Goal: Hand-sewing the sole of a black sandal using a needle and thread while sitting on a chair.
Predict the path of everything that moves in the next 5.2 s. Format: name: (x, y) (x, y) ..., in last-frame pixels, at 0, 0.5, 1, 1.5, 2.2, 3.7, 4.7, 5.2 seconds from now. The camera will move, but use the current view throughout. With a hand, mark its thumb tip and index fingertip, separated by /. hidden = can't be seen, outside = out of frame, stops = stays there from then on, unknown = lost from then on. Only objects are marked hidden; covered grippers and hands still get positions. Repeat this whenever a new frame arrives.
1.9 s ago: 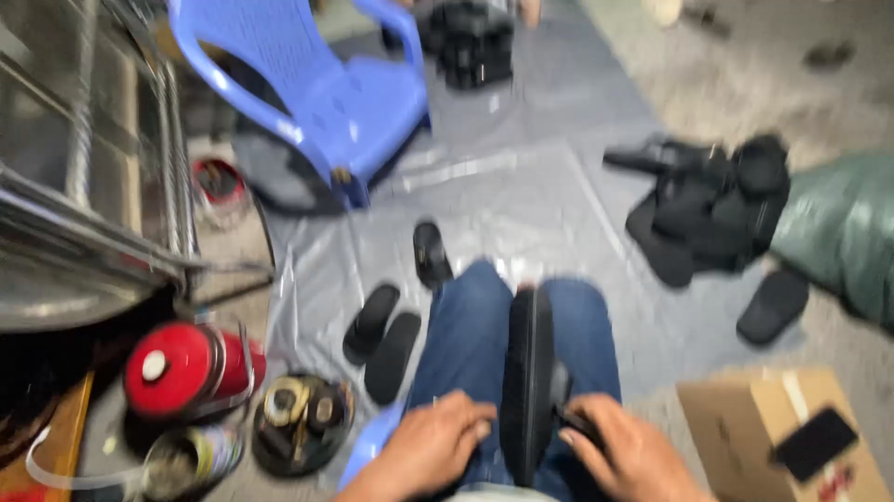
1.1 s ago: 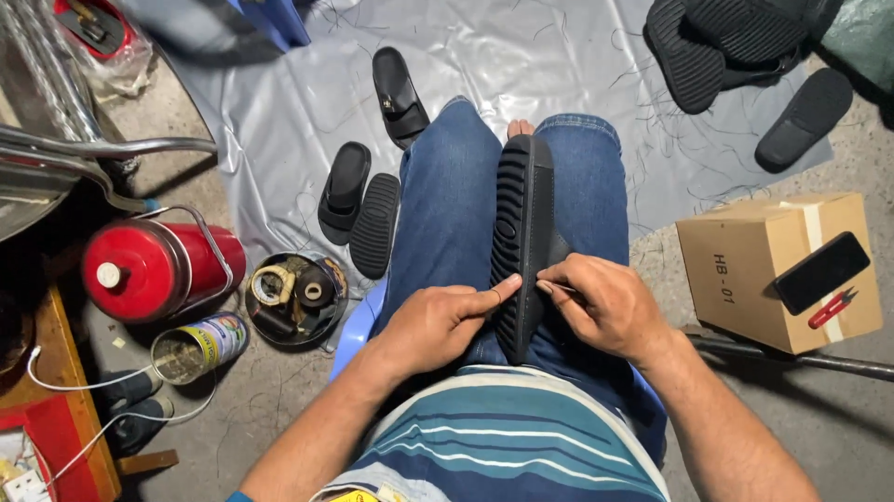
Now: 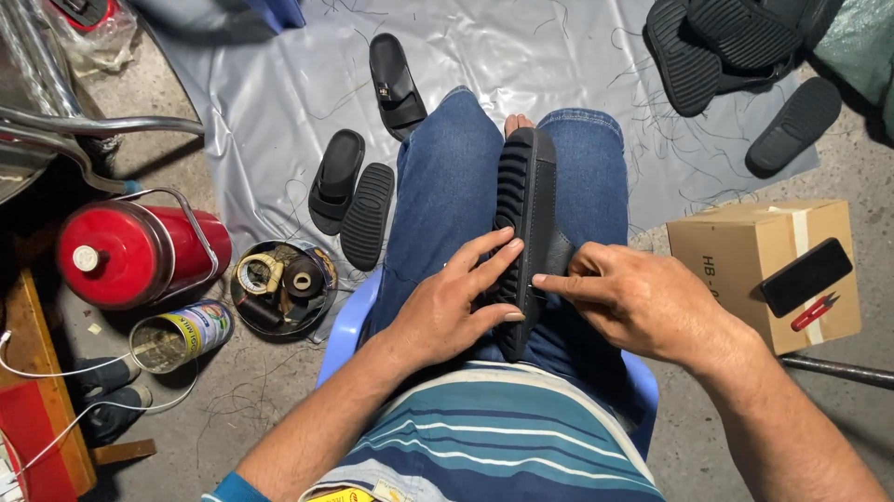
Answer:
sewing needle (awl): (534, 284) (530, 282) (523, 281) (526, 281) hidden hidden (568, 287) (540, 277)
black thread: hidden hidden hidden hidden hidden (612, 270) (538, 283) (511, 286)
left hand: (515, 314)/(519, 242) (514, 312)/(522, 245) (489, 304)/(493, 290) (498, 294)/(501, 270) (509, 302)/(536, 249) (502, 319)/(511, 303) (487, 308)/(511, 285) (492, 289)/(500, 243)
right hand: (578, 304)/(536, 279) (561, 297)/(535, 280) (552, 304)/(535, 280) (554, 306)/(531, 279) (561, 309)/(533, 286) (839, 247)/(823, 219) (558, 287)/(559, 270) (587, 298)/(545, 272)

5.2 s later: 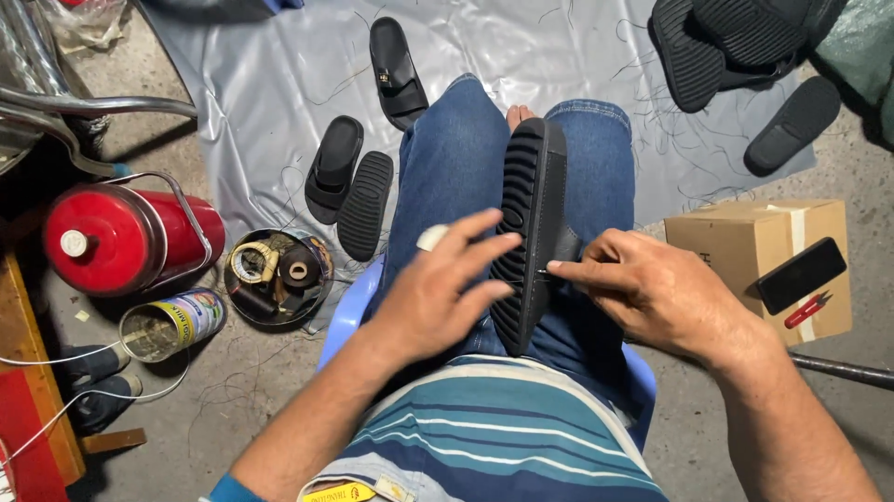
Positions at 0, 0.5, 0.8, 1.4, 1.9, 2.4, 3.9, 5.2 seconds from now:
black slide sandal: (532, 237) (535, 232) (536, 231) (540, 218) (531, 220) (537, 228) stops
left hand: (500, 282)/(509, 236) (524, 301)/(527, 226) (527, 302)/(532, 228) (531, 302)/(532, 223) (510, 303)/(520, 299) (497, 284)/(554, 250) (515, 303)/(526, 282) (415, 222)/(399, 195)
right hand: (594, 292)/(551, 266) (595, 290)/(548, 266) (585, 302)/(548, 265) (558, 280)/(548, 266) (570, 295)/(543, 266) (581, 307)/(552, 269) unknown

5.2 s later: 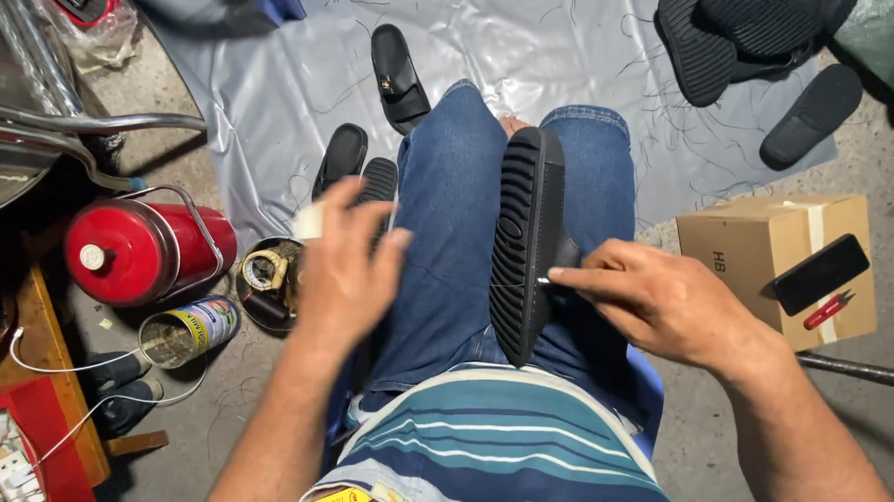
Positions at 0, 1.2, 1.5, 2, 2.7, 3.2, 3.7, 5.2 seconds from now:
black slide sandal: (528, 245) (535, 231) (527, 233) (532, 232) (535, 235) (532, 236) (529, 243) (521, 229)
sewing needle (awl): (546, 280) (532, 267) (532, 269) (537, 268) (597, 273) (560, 290) hidden hidden
black thread: (496, 284) (497, 283) (498, 282) (533, 280) (580, 276) (546, 292) (615, 281) hidden
left hand: (405, 236)/(389, 210) (530, 305)/(525, 223) (464, 313)/(472, 313) (514, 287)/(520, 258) (559, 300)/(569, 258) (533, 312)/(539, 297) (502, 315)/(519, 296) (510, 292)/(490, 220)
right hand: (599, 299)/(554, 273) (554, 280)/(547, 267) (561, 291)/(541, 265) (560, 294)/(541, 263) (655, 308)/(602, 261) (562, 297)/(561, 286) (880, 226)/(845, 247) (542, 280)/(538, 270)

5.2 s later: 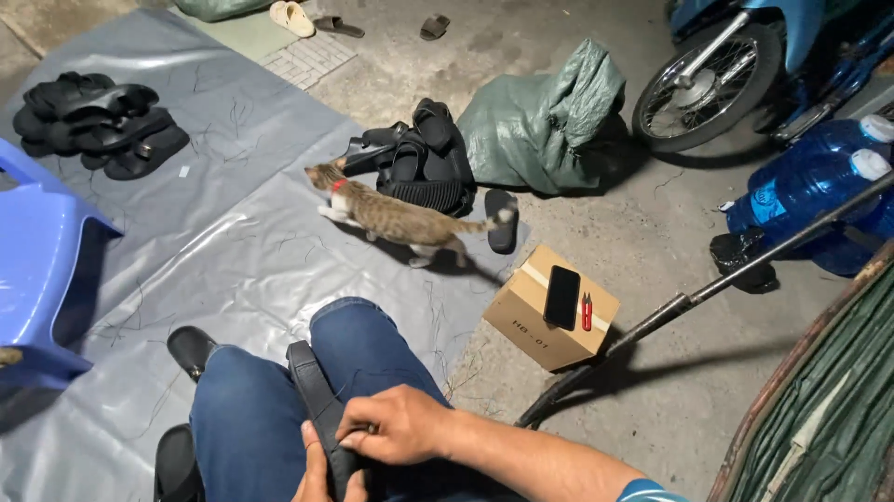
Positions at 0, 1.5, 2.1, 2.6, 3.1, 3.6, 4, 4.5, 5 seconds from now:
black slide sandal: (324, 416) (319, 421) (313, 435) (317, 433) (322, 430) (323, 423) stops
sewing needle (awl): hidden hidden (376, 415) (335, 457) (342, 453) (349, 450) (340, 447) (346, 448) (366, 436)
left hand: (358, 469)/(306, 426) (117, 453)/(111, 430) outside/(298, 472) (333, 494)/(310, 474) (337, 488)/(316, 471) (344, 482)/(323, 466) (339, 495)/(335, 470) (316, 476)/(314, 455) (323, 479)/(333, 432)
right hand: (349, 442)/(345, 436) (371, 420)/(364, 418) (421, 410)/(381, 403) (372, 448)/(336, 450) (380, 446)/(342, 445) (380, 437)/(349, 440) (359, 447)/(347, 437) (382, 447)/(346, 438) (433, 416)/(384, 403)

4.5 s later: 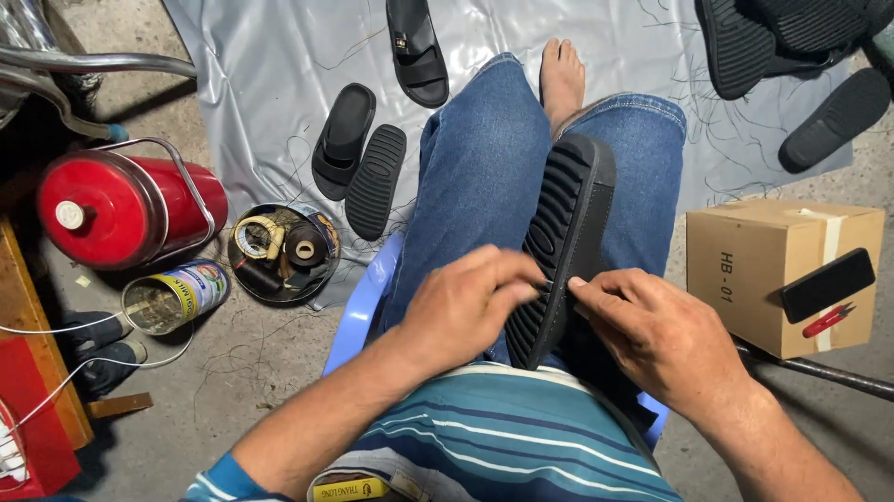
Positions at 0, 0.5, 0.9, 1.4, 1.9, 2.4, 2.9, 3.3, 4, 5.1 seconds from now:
sewing needle (awl): (562, 287) (598, 302) (632, 316) (579, 317) (586, 304) (593, 290) (606, 288) (573, 280) stops
black thread: hidden (607, 284) (594, 295) (567, 313) (652, 281) (586, 296) (546, 289) (516, 288) hidden hidden
left hand: (530, 297)/(540, 276) (535, 306)/(576, 273) (569, 302)/(576, 296) (544, 335)/(552, 328) (525, 334)/(547, 325) (506, 402)/(525, 418) (516, 309)/(551, 274) (457, 241)/(457, 224) (555, 316)/(556, 288) (543, 292)/(561, 286)
right hand: (597, 318)/(574, 282) (673, 339)/(628, 277) (616, 338)/(606, 266) (585, 319)/(587, 306) (774, 297)/(776, 267) (596, 291)/(603, 281) (592, 288)/(594, 276) (625, 311)/(581, 275) (612, 312)/(579, 272) (596, 307)/(573, 275)

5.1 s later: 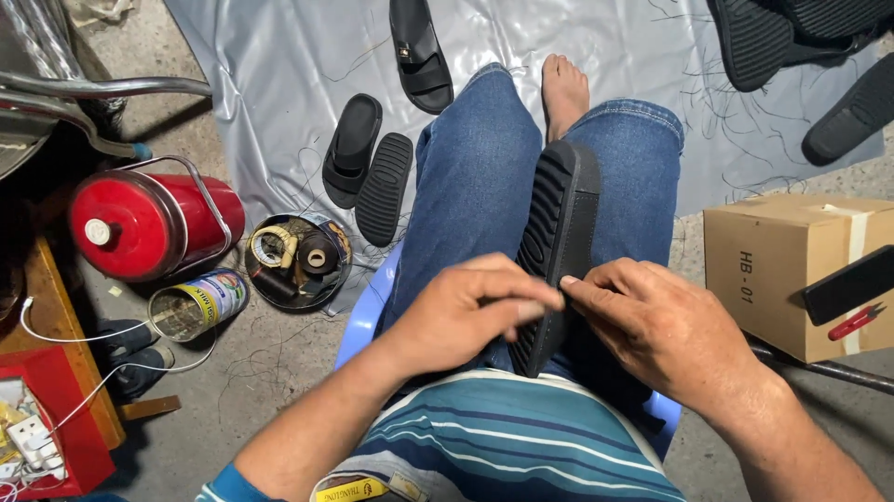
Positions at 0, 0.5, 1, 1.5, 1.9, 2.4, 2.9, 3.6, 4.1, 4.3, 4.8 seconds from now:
sewing needle (awl): (562, 286) (595, 301) (631, 317) (587, 308) (594, 311) (601, 315) (604, 318) (616, 290) (568, 283) (568, 277) (574, 276)
black thread: hidden hidden (587, 298) (566, 303) (703, 251) (554, 290) (568, 304) (569, 278) (538, 289) hidden hidden
left hand: (532, 302)/(549, 295) (505, 299)/(567, 267) (566, 298)/(573, 287) (546, 332)/(550, 324) (536, 334)/(543, 329) (505, 313)/(518, 292) (500, 332)/(523, 338) (508, 311)/(548, 276) (516, 300)/(517, 270) (552, 316)/(546, 282) (555, 320)/(558, 291)
right hand: (590, 315)/(566, 283) (653, 327)/(606, 272) (638, 341)/(616, 250) (599, 311)/(594, 277) (860, 314)/(879, 251) (593, 322)/(605, 313) (605, 324)/(606, 309) (596, 285)/(586, 269) (621, 311)/(577, 277) (621, 301)/(574, 271) (607, 308)/(581, 273)

